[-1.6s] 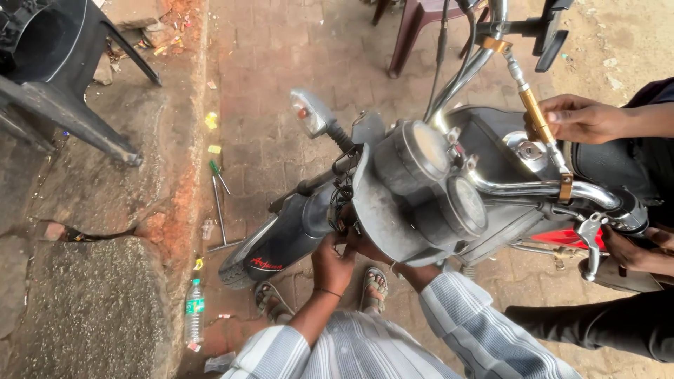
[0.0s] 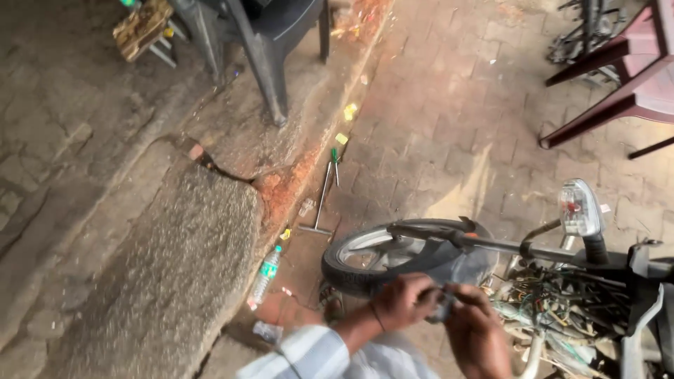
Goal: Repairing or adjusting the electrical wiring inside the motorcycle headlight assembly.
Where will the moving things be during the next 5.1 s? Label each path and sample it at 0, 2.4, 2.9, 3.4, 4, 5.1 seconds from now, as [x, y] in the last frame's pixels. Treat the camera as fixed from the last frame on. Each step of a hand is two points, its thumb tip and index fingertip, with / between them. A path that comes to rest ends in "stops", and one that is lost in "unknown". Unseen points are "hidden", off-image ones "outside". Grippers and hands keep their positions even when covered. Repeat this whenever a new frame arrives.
green-handled screwdriver: [336, 165] [364, 179] [397, 188] [477, 211] [426, 252] [472, 299]
right hand: [460, 309]/[461, 289] [373, 199]/[374, 200] unknown

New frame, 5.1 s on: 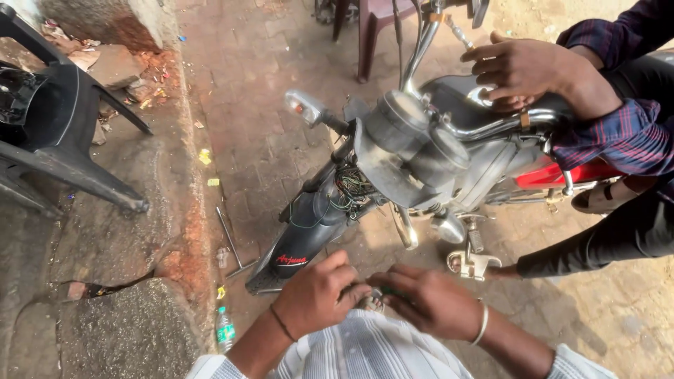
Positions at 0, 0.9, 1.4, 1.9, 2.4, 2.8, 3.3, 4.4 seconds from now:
green-handled screwdriver: [377, 291] [307, 261] [315, 263] [327, 256] [357, 230] [362, 229] [377, 237] [378, 242]
small black electrical part: hidden [262, 256] [278, 257] [302, 225] [321, 201] [325, 207] [327, 208] hidden
bundle of colored headlight wires: [354, 185] [354, 185] [354, 185] [354, 185] [317, 153] [320, 155] [326, 156] [333, 146]
left hand: [366, 291]/[345, 288] [260, 251]/[259, 251] [283, 262]/[274, 271] [313, 225]/[306, 222] [335, 197]/[332, 195] [332, 204]/[333, 204] [335, 206]/[334, 204] [329, 199]/[334, 209]
right hand: [388, 303]/[373, 281] [318, 279]/[321, 252] [327, 277]/[328, 261] [331, 277]/[331, 254] [363, 247]/[364, 231] [377, 237]/[369, 236] [385, 235]/[378, 246] [383, 236]/[375, 245]

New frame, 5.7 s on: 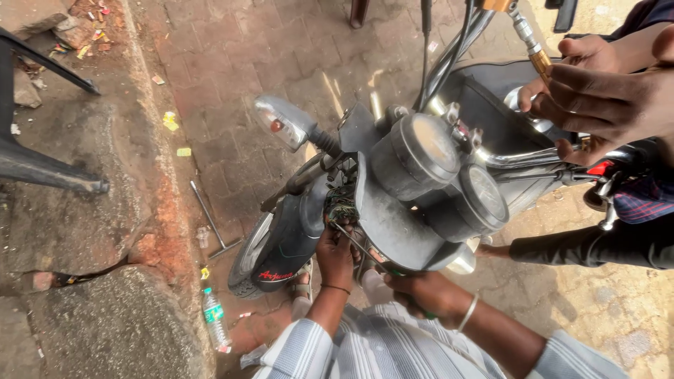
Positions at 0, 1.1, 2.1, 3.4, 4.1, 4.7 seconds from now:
green-handled screwdriver: [381, 265] [329, 288] [332, 271] hidden [345, 292] hidden
small black electrical part: [336, 234] hidden [325, 205] hidden [326, 224] [320, 223]
bundle of colored headlight wires: [340, 208] [339, 202] [330, 188] [324, 190] [327, 200] [325, 200]
left hand: [350, 227]/[349, 223] [337, 201]/[333, 211] [331, 208]/[329, 214] [344, 226]/[331, 221] [343, 229]/[336, 225] [334, 232]/[335, 218]
right hand: [387, 278]/[381, 285] [331, 257]/[322, 268] [334, 245]/[325, 255] [347, 235]/[350, 234] [345, 237]/[335, 244] [341, 228]/[338, 225]

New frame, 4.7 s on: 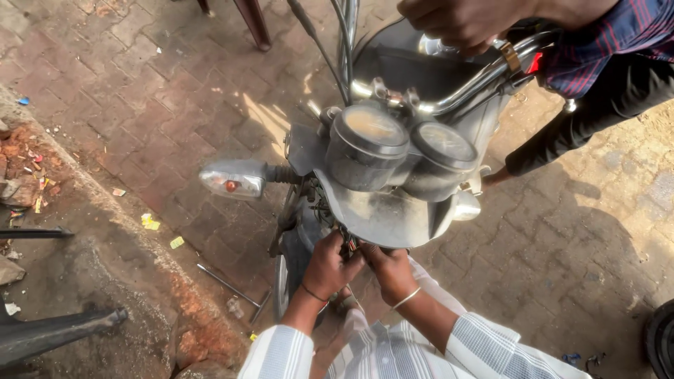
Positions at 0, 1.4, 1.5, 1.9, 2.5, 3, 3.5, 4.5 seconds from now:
green-handled screwdriver: hidden [379, 298] [379, 299] [375, 305] [371, 315] [401, 279] [389, 297] hidden
small black electrical part: [347, 251] [330, 252] [330, 253] [332, 253] [334, 256] [329, 257] stops
bundle of colored headlight wires: [339, 230] [335, 224] [334, 225] [337, 227] [337, 232] [333, 237] [325, 233] [326, 242]
left hand: [363, 251]/[356, 238] [348, 247]/[343, 240] [348, 247]/[343, 241] [350, 250]/[346, 241] [347, 248]/[341, 236] [351, 246]/[340, 238] [341, 250]/[336, 242] [340, 256]/[335, 253]
right hand: [366, 242]/[361, 240] [358, 234]/[358, 264] [360, 232]/[360, 262] [355, 233]/[366, 262] [363, 246]/[360, 258] [355, 256]/[350, 248] [354, 248]/[361, 271] [354, 246]/[351, 261]

